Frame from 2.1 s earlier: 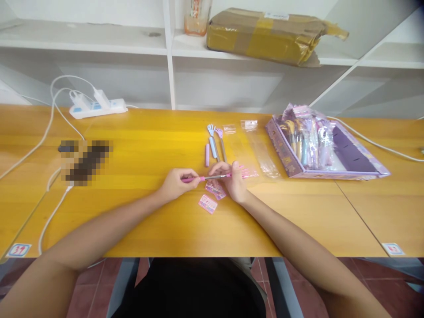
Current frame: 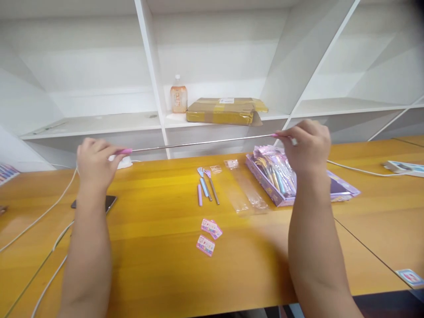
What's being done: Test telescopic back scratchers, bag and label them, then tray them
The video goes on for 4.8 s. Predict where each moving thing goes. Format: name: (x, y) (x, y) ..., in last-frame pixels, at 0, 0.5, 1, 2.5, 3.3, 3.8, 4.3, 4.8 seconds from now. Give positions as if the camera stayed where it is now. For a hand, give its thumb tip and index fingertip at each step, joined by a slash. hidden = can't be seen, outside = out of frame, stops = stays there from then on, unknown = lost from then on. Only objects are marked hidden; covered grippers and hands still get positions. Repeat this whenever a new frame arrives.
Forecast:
pink telescopic back scratcher: (202, 143) (212, 145) (207, 146) (198, 155) (209, 143) (204, 145) (197, 164) (196, 165)
left hand: (127, 150)/(125, 151) (129, 152)/(129, 149) (138, 156)/(140, 157) (163, 160)/(163, 160) (130, 150)/(126, 149) (128, 151)/(125, 150) (185, 170)/(180, 175) (182, 169)/(180, 169)
right hand: (277, 133)/(277, 139) (299, 136)/(297, 137) (278, 135)/(276, 139) (232, 149)/(233, 154) (292, 137)/(290, 137) (282, 138)/(280, 139) (212, 159)/(212, 167) (210, 161)/(211, 166)

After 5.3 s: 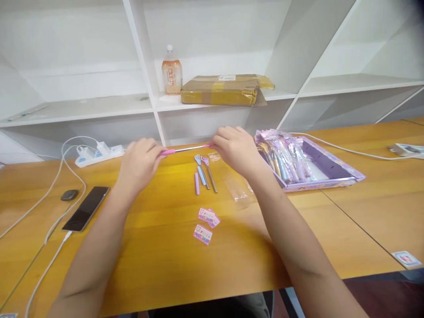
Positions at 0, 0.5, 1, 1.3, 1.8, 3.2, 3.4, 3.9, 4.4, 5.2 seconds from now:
pink telescopic back scratcher: (189, 148) (200, 129) (202, 127) (203, 129) (190, 154) (195, 145) (194, 144) (197, 160) (187, 172) (164, 152)
clear plastic bag: (227, 179) (227, 179) (227, 179) (227, 179) (227, 179) (193, 141) (195, 142) (133, 114) (145, 134) (126, 129)
left hand: (163, 151)/(161, 151) (109, 134)/(103, 135) (114, 135)/(111, 135) (117, 136)/(115, 137) (179, 159)/(175, 161) (197, 166)/(194, 172) (198, 167)/(194, 173) (160, 137)/(160, 143) (155, 134)/(156, 143) (143, 134)/(146, 138)
right hand: (216, 140)/(216, 146) (290, 121)/(290, 120) (292, 118)/(292, 116) (293, 118)/(292, 116) (205, 148)/(206, 153) (200, 137)/(202, 147) (190, 152)/(193, 156) (199, 169)/(204, 170) (198, 179)/(201, 183) (191, 181)/(185, 173)

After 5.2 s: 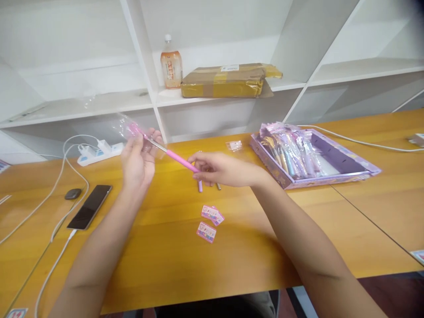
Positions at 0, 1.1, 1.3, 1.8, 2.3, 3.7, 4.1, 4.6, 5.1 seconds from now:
pink telescopic back scratcher: (164, 149) (159, 146) (165, 146) (180, 152) (171, 149) (179, 192) (181, 203) (182, 208) (184, 222)
clear plastic bag: (123, 125) (156, 143) (162, 144) (178, 151) (169, 148) (179, 187) (181, 199) (182, 201) (186, 214)
pink label card: (210, 213) (210, 213) (210, 213) (210, 213) (210, 213) (210, 213) (211, 213) (207, 199) (194, 162)
left hand: (141, 131)/(145, 135) (178, 145)/(180, 149) (185, 150)/(183, 150) (200, 166)/(197, 164) (189, 158)/(187, 155) (173, 150)/(170, 153) (178, 152)/(171, 163) (177, 150)/(174, 166) (190, 157)/(187, 169)
right hand: (193, 179)/(186, 171) (195, 170)/(188, 157) (196, 165)/(195, 167) (198, 166)/(199, 162) (205, 181)/(203, 176) (197, 225)/(195, 220) (212, 224)/(212, 207) (208, 201)/(213, 197) (195, 162)/(202, 164)

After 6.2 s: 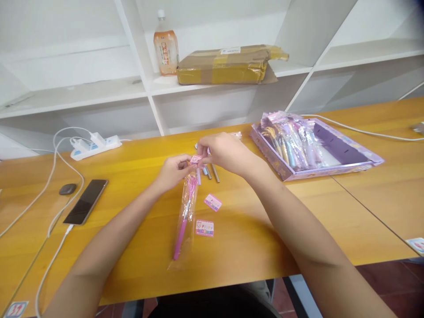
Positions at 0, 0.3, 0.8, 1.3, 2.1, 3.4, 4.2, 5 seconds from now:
pink telescopic back scratcher: (185, 217) (185, 215) (188, 213) (191, 213) (190, 216) (252, 112) (307, 143) (307, 143)
clear plastic bag: (185, 213) (185, 212) (188, 209) (192, 209) (190, 212) (262, 93) (306, 140) (306, 140)
pink label card: (197, 160) (197, 159) (201, 160) (199, 163) (195, 164) (284, 33) (300, 115) (300, 115)
left hand: (201, 167)/(198, 166) (198, 164)/(198, 162) (199, 170)/(201, 154) (199, 170)/(200, 153) (198, 170)/(195, 164) (170, 153)/(170, 157) (172, 157)/(174, 160) (181, 166)/(184, 163)
right hand: (201, 161)/(203, 156) (199, 152)/(201, 152) (205, 149)/(205, 155) (205, 146)/(206, 154) (197, 166)/(206, 168) (254, 103)/(253, 108) (316, 141)/(313, 137) unknown

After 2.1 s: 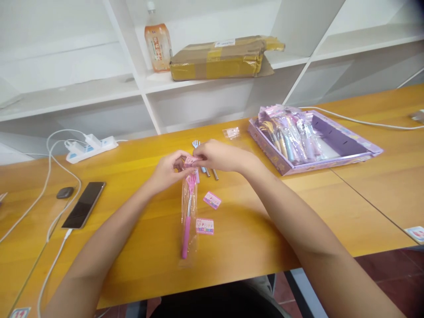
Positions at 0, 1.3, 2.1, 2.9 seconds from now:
pink telescopic back scratcher: (188, 216) (247, 106) (304, 137) (304, 137)
clear plastic bag: (189, 212) (257, 86) (304, 134) (304, 134)
pink label card: (192, 163) (278, 21) (297, 108) (297, 108)
left hand: (195, 168)/(192, 162) (166, 152)/(167, 156) (169, 156)/(172, 159) (179, 164)/(182, 162)
right hand: (195, 164)/(204, 167) (250, 97)/(249, 103) (314, 134)/(311, 130) unknown

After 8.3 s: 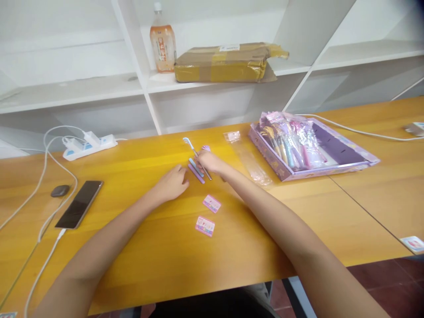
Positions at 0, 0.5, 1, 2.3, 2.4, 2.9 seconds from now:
blue back scratcher claw with metal rod: (196, 156) (194, 157) (190, 144) (244, 115) (241, 119) (237, 122)
blue handle grip: (196, 167) (196, 167) (191, 164) (193, 161) (192, 161) (189, 157)
left hand: (185, 180)/(187, 177) (187, 182)/(188, 175) (189, 161)/(191, 162) (192, 164)/(185, 176) (191, 164)/(185, 176) (188, 160)/(186, 172)
right hand: (194, 161)/(197, 165) (191, 166)/(198, 168) (187, 153)/(192, 159) (236, 88)/(222, 112) (234, 89)/(219, 110) (229, 97)/(220, 113)

